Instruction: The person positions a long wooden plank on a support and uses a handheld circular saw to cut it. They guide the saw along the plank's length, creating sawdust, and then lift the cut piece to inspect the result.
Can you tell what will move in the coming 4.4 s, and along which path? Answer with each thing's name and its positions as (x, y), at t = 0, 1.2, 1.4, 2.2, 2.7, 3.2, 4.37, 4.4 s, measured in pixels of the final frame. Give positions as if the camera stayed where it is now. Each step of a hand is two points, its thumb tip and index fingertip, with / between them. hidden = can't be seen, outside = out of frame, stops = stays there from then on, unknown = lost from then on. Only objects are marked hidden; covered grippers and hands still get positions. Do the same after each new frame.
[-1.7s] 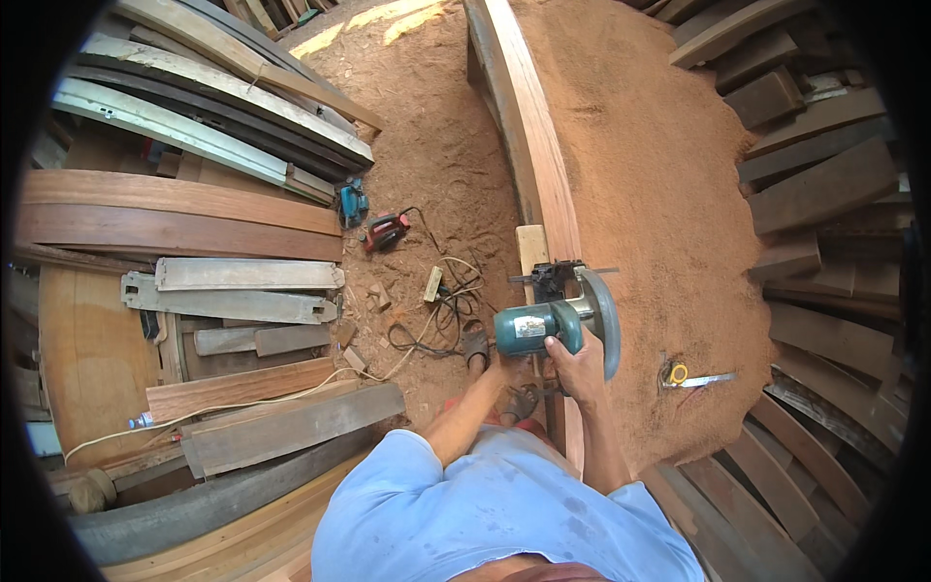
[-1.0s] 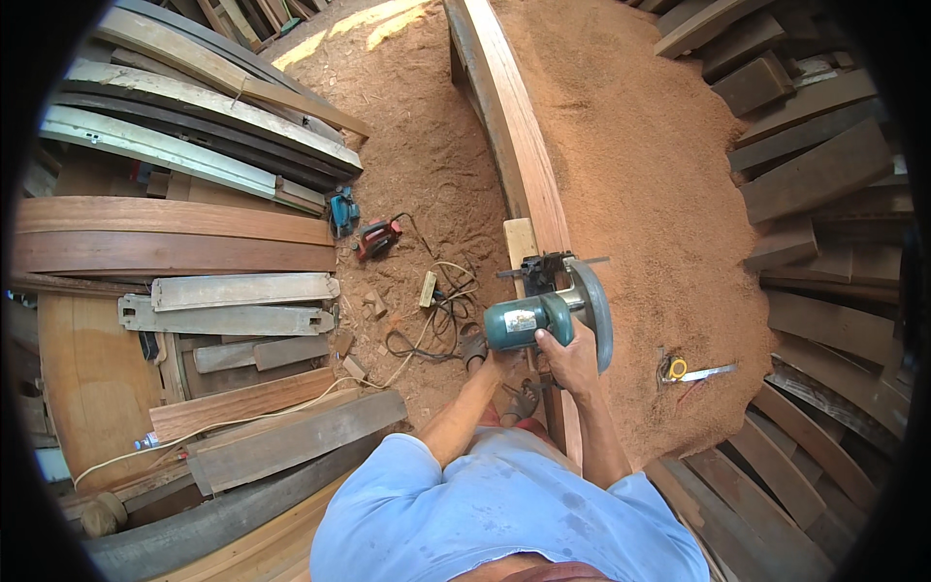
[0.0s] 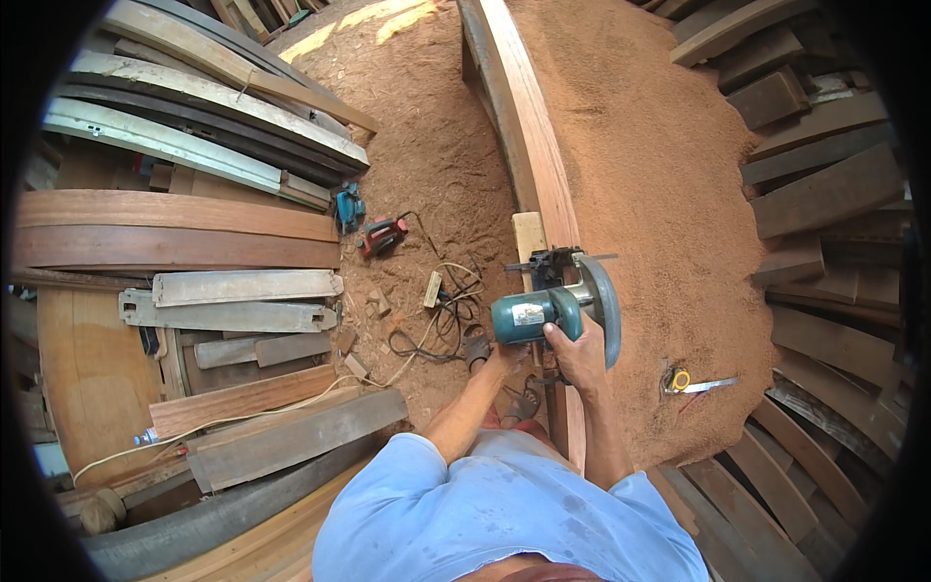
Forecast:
teal circular saw with wooden guide fence: (556, 304) (551, 286) (550, 282) (547, 269) (545, 261) (543, 253) (537, 229) (537, 228)
left hand: (543, 327)/(539, 314) (540, 312)/(536, 298) (537, 309)/(534, 295) (535, 297)/(533, 284) (529, 288)/(528, 280) (526, 283)/(525, 275) (524, 263)/(520, 249) (524, 263)/(521, 249)
right hand: (549, 327)/(551, 317) (544, 305)/(547, 296) (542, 300)/(545, 294) (539, 285)/(542, 277) (534, 275)/(537, 264) (533, 264)/(535, 254) (526, 235)/(528, 227) (526, 235)/(528, 226)

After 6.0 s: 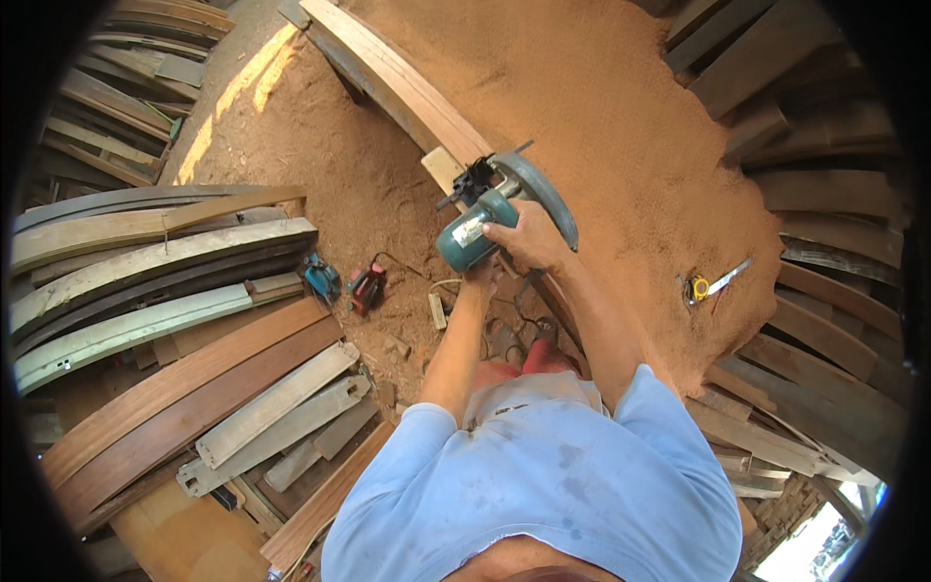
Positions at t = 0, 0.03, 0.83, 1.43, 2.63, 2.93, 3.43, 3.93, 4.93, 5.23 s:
teal circular saw with wooden guide fence: (495, 208) (493, 208) (487, 208) (485, 204) (470, 191) (470, 187) (463, 184) (463, 176) (453, 165) (451, 162)
left hand: (498, 241)/(495, 234) (497, 240)/(494, 235) (490, 245)/(486, 242) (489, 243)/(485, 233) (473, 230)/(470, 223) (470, 227)/(469, 221) (477, 227)/(468, 216) (471, 221)/(466, 211) (458, 210)/(455, 203) (460, 209)/(454, 200)
right hand: (488, 230)/(491, 219) (488, 230)/(491, 219) (479, 230)/(485, 222) (477, 224)/(480, 211) (459, 206)/(463, 194) (457, 202)/(460, 189) (454, 194)/(454, 182) (448, 187)/(450, 178) (435, 170)/(438, 164) (431, 165)/(434, 158)

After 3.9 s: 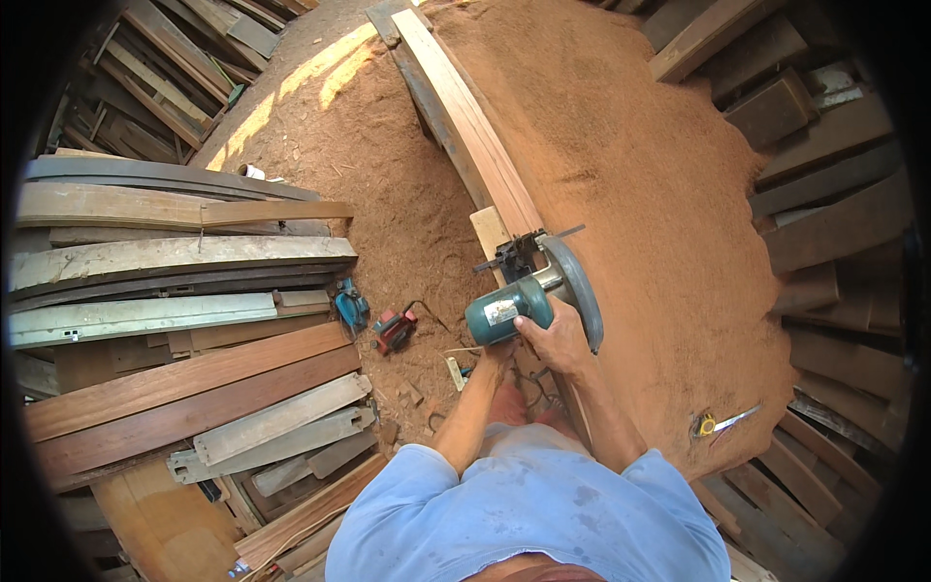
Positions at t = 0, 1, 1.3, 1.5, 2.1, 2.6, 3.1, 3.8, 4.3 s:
teal circular saw with wooden guide fence: (531, 290) (525, 273) (523, 268) (523, 265) (519, 255) (513, 248) (511, 241) (507, 227) (508, 220)
left hand: (524, 325)/(521, 312) (514, 308)/(512, 299) (514, 305)/(511, 292) (514, 300)/(512, 291) (510, 289)/(509, 282) (508, 287)/(505, 276) (507, 285)/(504, 274) (505, 264)/(500, 253) (501, 256)/(499, 243)
right hand: (520, 321)/(523, 305) (512, 299)/(515, 286) (510, 292)/(513, 280) (508, 288)/(512, 274) (505, 275)/(510, 264) (499, 265)/(502, 255) (494, 254)/(496, 244) (493, 239)/(495, 229) (490, 229)/(492, 221)

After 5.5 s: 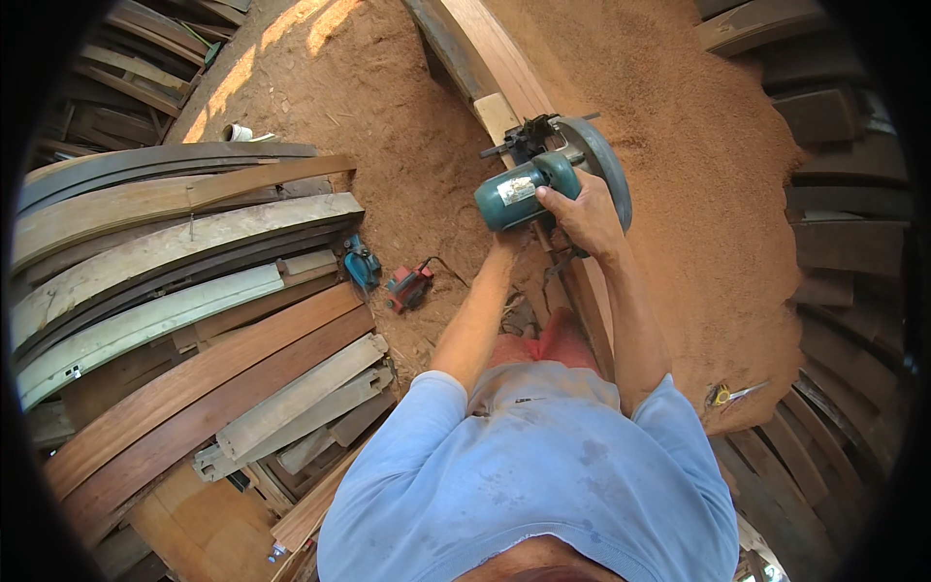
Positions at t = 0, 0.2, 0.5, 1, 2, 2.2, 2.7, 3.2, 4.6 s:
teal circular saw with wooden guide fence: (550, 169) (543, 165) (543, 168) (549, 168) (538, 166) (537, 165) (535, 164) (527, 156) (523, 135)
left hand: (540, 208)/(538, 195) (535, 203)/(532, 189) (537, 197)/(535, 180) (536, 195)/(531, 182) (532, 214)/(529, 197) (532, 214)/(528, 197) (535, 214)/(531, 195) (534, 210)/(529, 191) (521, 195)/(512, 173)
right hand: (539, 193)/(541, 184) (532, 191)/(535, 178) (538, 194)/(540, 183) (540, 190)/(539, 181) (529, 181)/(530, 171) (528, 180)/(528, 167) (526, 177)/(526, 166) (518, 168)/(520, 156) (507, 138)/(510, 131)

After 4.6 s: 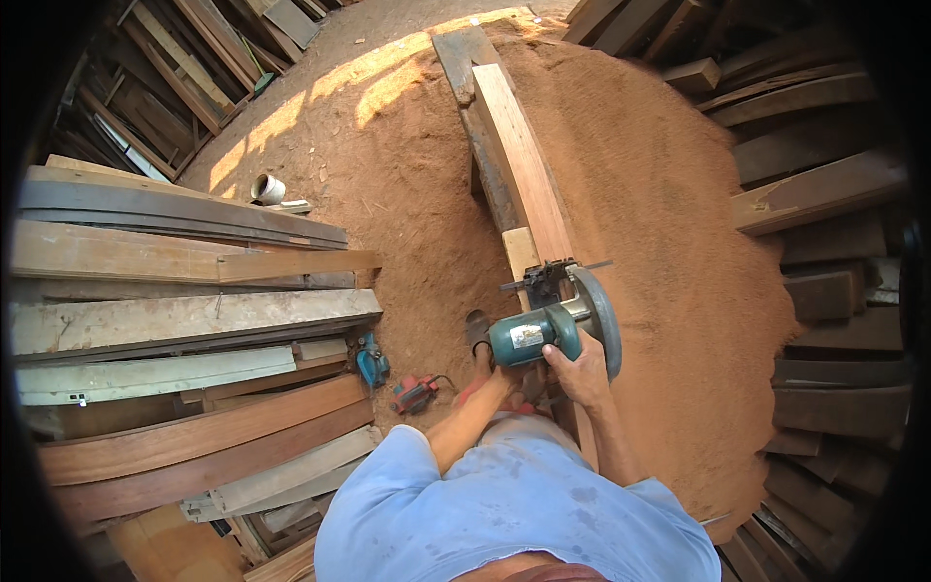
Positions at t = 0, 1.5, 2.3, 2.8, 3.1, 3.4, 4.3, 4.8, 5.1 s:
teal circular saw with wooden guide fence: (556, 320) (545, 296) (542, 283) (538, 276) (538, 271) (537, 265) (530, 247) (527, 238) (526, 233)
left hand: (540, 360)/(536, 337) (530, 341)/(528, 322) (525, 330)/(523, 311) (525, 319)/(523, 300) (526, 313)/(524, 293) (530, 308)/(528, 288) (521, 287)/(524, 273) (519, 280)/(519, 266) (520, 279)/(518, 263)
right hand: (546, 349)/(550, 336) (536, 318)/(538, 306) (532, 302)/(534, 290) (527, 291)/(532, 281) (526, 284)/(530, 274) (525, 277)/(528, 267) (517, 259)/(521, 251) (513, 245)/(516, 238) (511, 237)/(515, 231)

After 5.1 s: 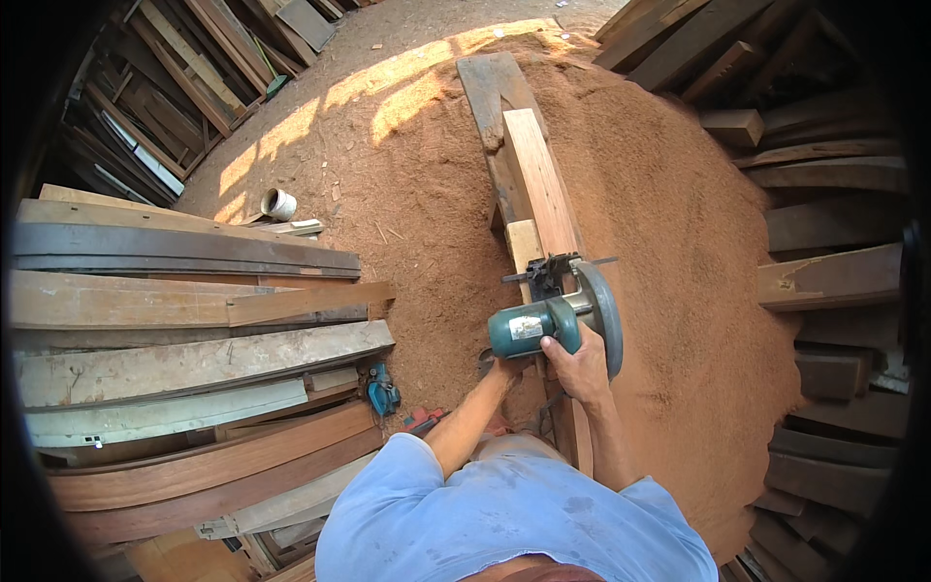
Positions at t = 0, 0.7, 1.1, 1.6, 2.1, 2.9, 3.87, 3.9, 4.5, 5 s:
teal circular saw with wooden guide fence: (556, 313) (551, 299) (549, 290) (548, 278) (550, 270) (543, 256) (541, 242) (539, 243) (530, 209) (527, 194)
left hand: (543, 347)/(542, 329) (535, 329)/(538, 314) (536, 325)/(537, 307) (532, 307)/(535, 297) (532, 306)/(533, 298) (521, 290)/(524, 282) stops
right hand: (545, 339)/(548, 327) (540, 320)/(543, 308) (537, 307)/(540, 297) (537, 294)/(539, 284) (537, 287)/(538, 275) (532, 269)/(534, 259) (525, 242)/(528, 234) (525, 241)/(528, 233) (522, 228)/(529, 228) (518, 212)/(523, 209)

